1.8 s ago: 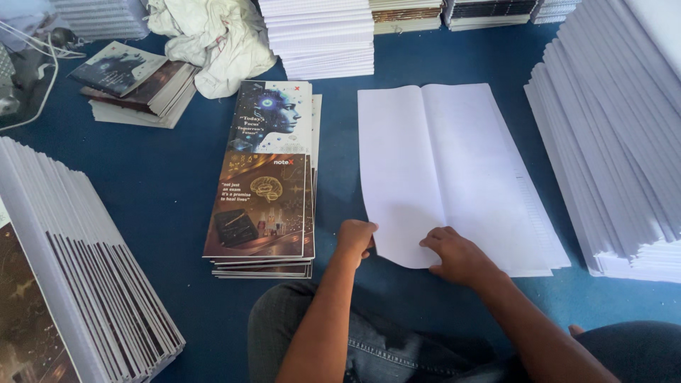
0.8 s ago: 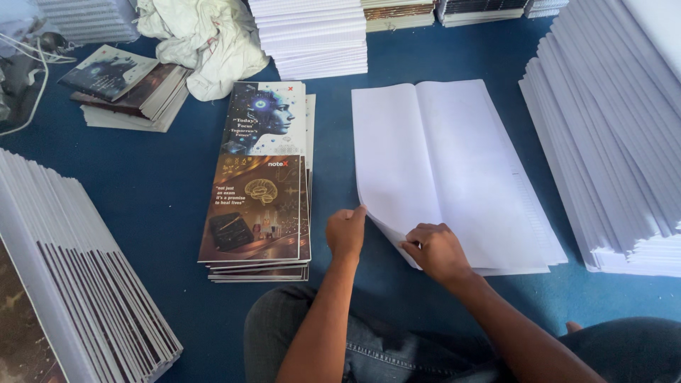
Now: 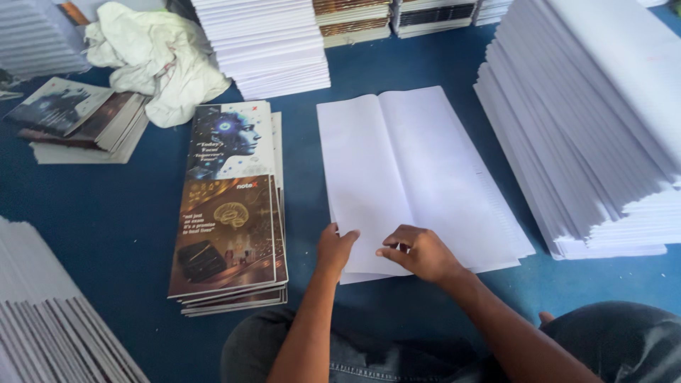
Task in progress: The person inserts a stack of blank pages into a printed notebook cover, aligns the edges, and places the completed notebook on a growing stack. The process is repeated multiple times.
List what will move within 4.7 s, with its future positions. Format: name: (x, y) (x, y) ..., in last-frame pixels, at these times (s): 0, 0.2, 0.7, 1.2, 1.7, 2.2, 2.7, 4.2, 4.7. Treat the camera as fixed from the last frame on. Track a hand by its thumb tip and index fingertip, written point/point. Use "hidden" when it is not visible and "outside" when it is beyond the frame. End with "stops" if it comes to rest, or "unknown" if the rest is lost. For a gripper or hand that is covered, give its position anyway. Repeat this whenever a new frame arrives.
white index sheet: (410, 183) (406, 183) (408, 183) (409, 182) (410, 182) (410, 181) (412, 179) (370, 184) (409, 178)
folded bundle of ruled pages: (623, 69) (623, 69) (623, 69) (650, 68) (650, 67) (632, 84) (637, 90) (443, 166) (448, 171)
left hand: (358, 230)/(350, 225) (356, 236)/(351, 229) (357, 234)/(355, 234) (358, 235)/(357, 235) (359, 235)/(357, 234) (357, 235)/(356, 235) (355, 234)/(354, 234) (352, 219)/(346, 189) (398, 225)/(364, 189)
right hand: (380, 254)/(387, 247) (407, 223)/(411, 217) (551, 130)/(567, 104) (627, 122)/(649, 107) (609, 128)/(633, 111) (629, 116)/(672, 120) (643, 120)/outside (461, 177)/(467, 162) (454, 194)/(457, 182)

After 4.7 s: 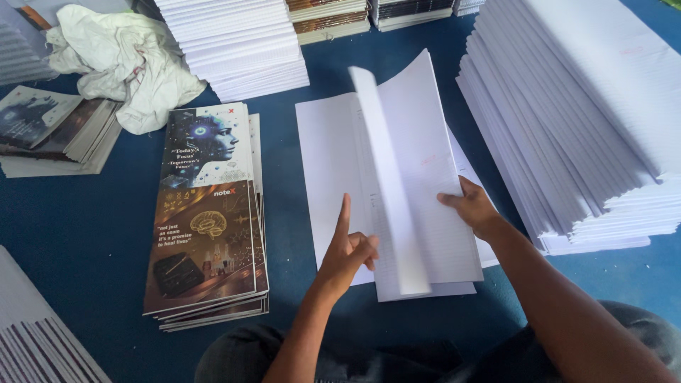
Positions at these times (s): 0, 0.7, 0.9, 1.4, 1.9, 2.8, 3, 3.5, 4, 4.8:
white index sheet: (388, 186) (407, 187) (399, 187) (384, 187) (378, 185) (376, 182) (376, 183) (373, 186) (366, 188) (375, 198)
left hand: (378, 237)/(344, 198) (354, 229)/(343, 217) (348, 222)/(342, 215) (332, 209)/(337, 199) (330, 207)/(327, 194) (329, 202)/(329, 191) (323, 198)/(338, 196) (332, 202)/(341, 204) (341, 204)/(345, 199) (347, 205)/(349, 201)
right hand: (439, 198)/(442, 184) (437, 198)/(435, 187) (430, 198)/(427, 188) (417, 190)/(413, 186) (409, 195)/(402, 189) (407, 200)/(400, 191) (406, 202)/(401, 192) (405, 205)/(397, 190) (401, 207)/(395, 190) (414, 175)/(411, 193)

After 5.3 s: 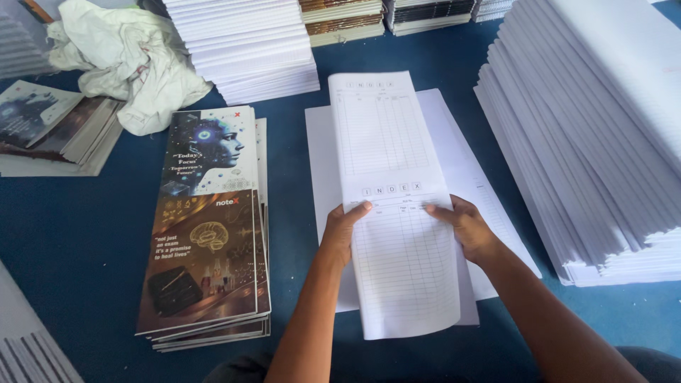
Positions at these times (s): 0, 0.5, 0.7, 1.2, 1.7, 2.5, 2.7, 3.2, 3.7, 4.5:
white index sheet: (395, 199) (405, 215) stops
printed noteX notebook cover: (205, 205) (205, 205) (205, 205) (205, 205) (205, 205) (205, 205) (205, 205) (206, 204) (234, 200) (244, 197)
left hand: (370, 206)/(370, 201) (363, 232)/(375, 240) (372, 240)/(377, 244) (369, 238)/(374, 243) (369, 239)/(374, 245) (371, 237)/(369, 249) (354, 232)/(347, 235) (272, 230)/(223, 215) (289, 241)/(256, 224) (293, 226)/(284, 231)
right hand: (425, 207)/(427, 204) (430, 218)/(438, 219) (428, 219)/(434, 218) (426, 225)/(430, 226) (423, 223)/(430, 219) stops

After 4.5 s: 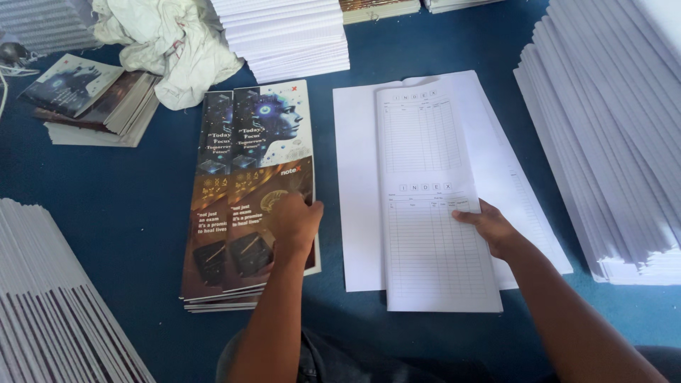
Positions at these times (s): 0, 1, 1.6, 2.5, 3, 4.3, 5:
white index sheet: (431, 197) (461, 180) (485, 148) (460, 177) (467, 170) hidden hidden
printed noteX notebook cover: (270, 174) (367, 171) (367, 171) (398, 170) (408, 176) (416, 171) (422, 167)
left hand: (317, 204)/(308, 210) (412, 196)/(399, 199) (410, 200)/(399, 201) (452, 213)/(441, 215) (364, 199)/(348, 182) (369, 201)/(363, 181) (373, 201)/(366, 178)
right hand: (451, 212)/(458, 205) (481, 194)/(485, 182) (511, 171)/(520, 153) (449, 197)/(446, 187) (454, 194)/(451, 184) stops

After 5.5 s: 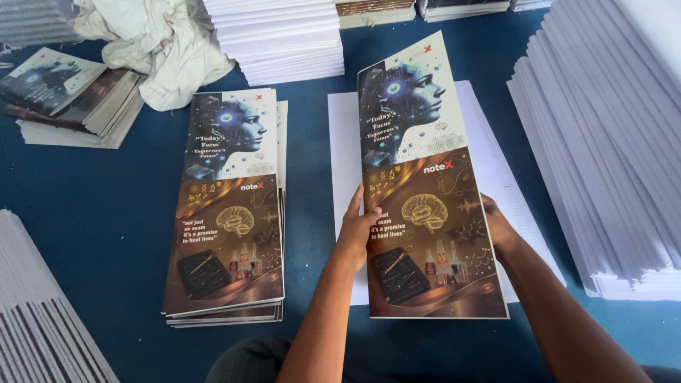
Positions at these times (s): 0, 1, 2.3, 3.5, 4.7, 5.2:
printed noteX notebook cover: (421, 173) (418, 185) (416, 190) (305, 202) outside outside
left hand: (380, 209)/(364, 183) (384, 222)/(365, 194) (388, 222)/(383, 207) (269, 228)/(269, 199) outside outside
right hand: (457, 209)/(450, 200) (445, 217)/(441, 202) (449, 220)/(446, 218) (368, 222)/(365, 205) outside outside

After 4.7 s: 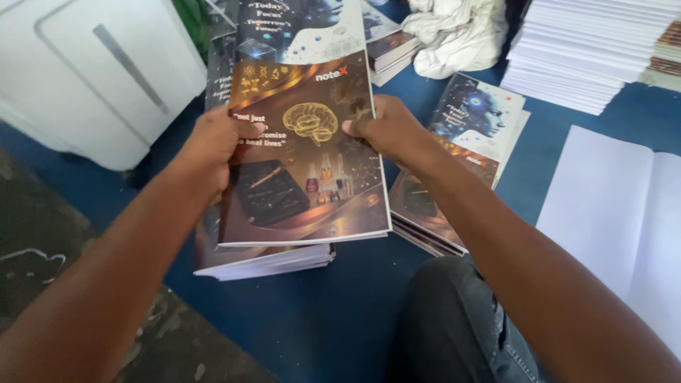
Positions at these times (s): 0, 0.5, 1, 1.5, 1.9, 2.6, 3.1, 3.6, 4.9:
printed noteX notebook cover: (303, 96) (250, 120) (254, 133) (253, 129) (254, 129) (269, 127) stops
left hand: (261, 129)/(264, 106) (220, 157)/(220, 142) (229, 163)/(225, 150) (231, 166)/(204, 155) (228, 168)/(191, 140) (238, 156)/(231, 148) (384, 123)/(397, 110) (522, 192)/(530, 187) (548, 242)/(529, 256)
right hand: (344, 124)/(343, 124) (294, 152)/(302, 142) (294, 166)/(314, 151) (294, 164)/(314, 150) (291, 166)/(310, 142) (368, 138)/(386, 124) (530, 186)/(544, 182) (576, 294)/(589, 275) (585, 306)/(590, 306)

